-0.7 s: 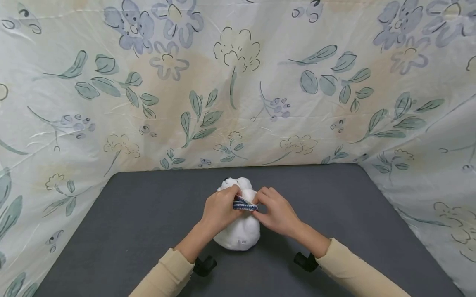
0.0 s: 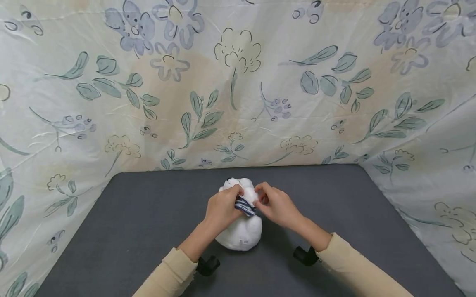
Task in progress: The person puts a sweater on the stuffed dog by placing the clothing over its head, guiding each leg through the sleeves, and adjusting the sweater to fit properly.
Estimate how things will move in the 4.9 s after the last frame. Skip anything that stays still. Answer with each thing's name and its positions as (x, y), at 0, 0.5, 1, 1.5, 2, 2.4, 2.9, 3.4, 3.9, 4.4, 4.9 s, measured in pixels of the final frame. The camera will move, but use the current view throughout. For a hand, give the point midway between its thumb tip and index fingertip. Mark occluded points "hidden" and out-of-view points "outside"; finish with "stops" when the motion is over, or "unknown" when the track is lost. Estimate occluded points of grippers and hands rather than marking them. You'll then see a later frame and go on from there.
left hand: (243, 202) (247, 205) (252, 208) (252, 205) (254, 206) (252, 206) (253, 204) (253, 206) (244, 200) (231, 214) (235, 205)
right hand: (256, 198) (253, 204) (255, 202) (256, 201) (256, 201) (257, 201) (257, 202) (256, 202) (257, 203) (258, 204) (263, 210)

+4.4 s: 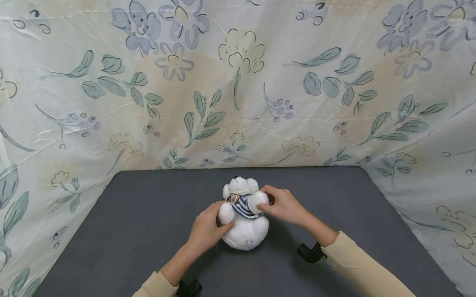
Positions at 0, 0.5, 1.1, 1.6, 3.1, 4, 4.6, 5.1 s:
blue and white striped sweater: (243, 206) (249, 206) (254, 201) (254, 199) (246, 202) (249, 204) stops
left hand: (232, 214) (237, 204) (259, 208) (260, 209) (239, 209) (243, 208) stops
right hand: (259, 204) (264, 209) (275, 220) (267, 207) (263, 215) (251, 213) (250, 211) (250, 209)

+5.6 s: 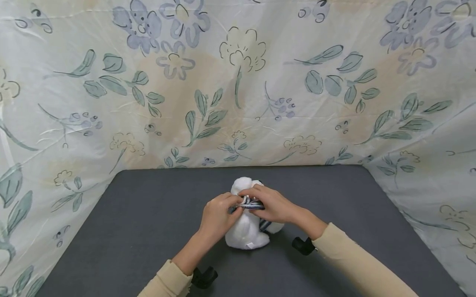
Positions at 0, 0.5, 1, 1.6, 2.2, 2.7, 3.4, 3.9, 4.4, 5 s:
left hand: (244, 206) (242, 210) (240, 209) (243, 198) (242, 200) (236, 195) (237, 196) (238, 198) (240, 196) (242, 202)
right hand: (246, 204) (253, 206) (252, 202) (249, 203) (252, 203) (248, 214) (243, 201) (238, 204) (243, 203) (240, 205)

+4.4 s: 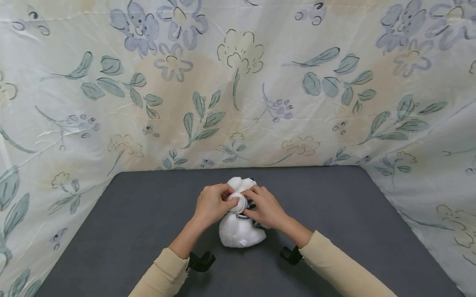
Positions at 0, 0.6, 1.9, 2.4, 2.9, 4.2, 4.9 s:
white stuffed dog: (242, 215) (241, 215) (238, 214) (235, 212) (234, 208) (250, 198) (244, 201)
blue and white striped sweater: (246, 205) (247, 206) (243, 205) (240, 203) (235, 200) (245, 203) (242, 213)
left hand: (238, 198) (240, 203) (229, 202) (223, 201) (218, 198) (222, 199) (231, 183)
right hand: (242, 205) (238, 206) (254, 190) (259, 212) (251, 213) (256, 199) (251, 203)

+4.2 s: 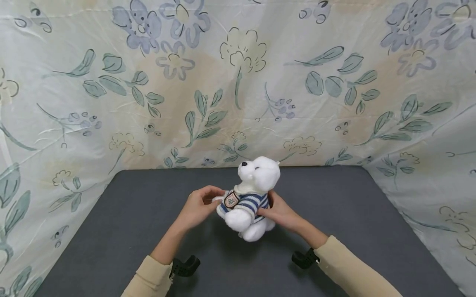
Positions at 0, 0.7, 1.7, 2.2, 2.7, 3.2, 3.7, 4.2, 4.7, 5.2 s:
white stuffed dog: (251, 198) (245, 200) stops
blue and white striped sweater: (246, 203) (244, 213) (248, 209) (250, 210) (253, 209) (255, 208) (254, 208) (254, 208) (251, 209) (248, 211)
left hand: (224, 198) (233, 182) (224, 189) (224, 189) (225, 191) (224, 192) (224, 191) (224, 191) (220, 179) (227, 180)
right hand: (258, 199) (253, 202) (253, 200) (263, 196) (272, 202) (275, 204) (270, 195) (272, 194) (261, 199) (250, 204)

